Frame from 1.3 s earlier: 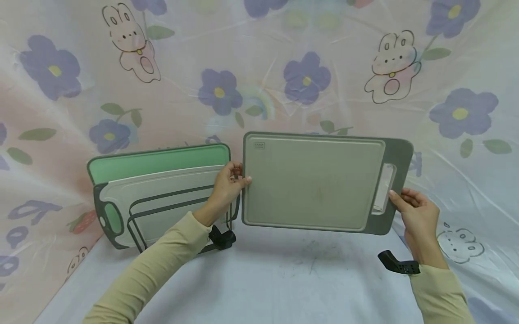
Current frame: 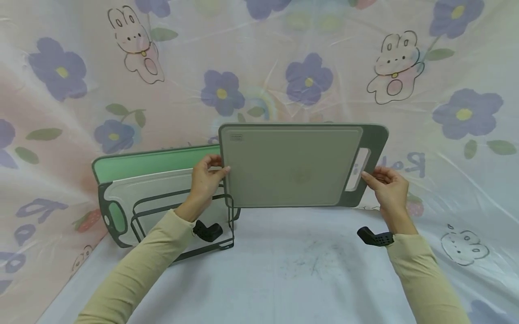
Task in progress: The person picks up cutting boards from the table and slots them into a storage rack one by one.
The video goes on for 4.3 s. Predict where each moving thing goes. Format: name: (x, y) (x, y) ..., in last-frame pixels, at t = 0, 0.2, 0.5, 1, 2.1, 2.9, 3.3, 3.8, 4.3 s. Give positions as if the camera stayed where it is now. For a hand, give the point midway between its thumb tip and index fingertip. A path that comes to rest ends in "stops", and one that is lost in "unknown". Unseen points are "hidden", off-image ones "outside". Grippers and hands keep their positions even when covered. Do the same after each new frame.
grey-green cutting board with dark rim: (298, 166) (291, 166) (282, 166) (265, 166) (226, 175) (198, 183) (186, 189) (176, 197) hidden
left hand: (229, 164) (223, 165) (214, 166) (198, 166) (157, 178) (123, 190) (109, 197) (98, 207) unknown
right hand: (371, 172) (363, 171) (352, 170) (335, 168) (298, 171) (274, 176) (264, 181) (254, 190) unknown

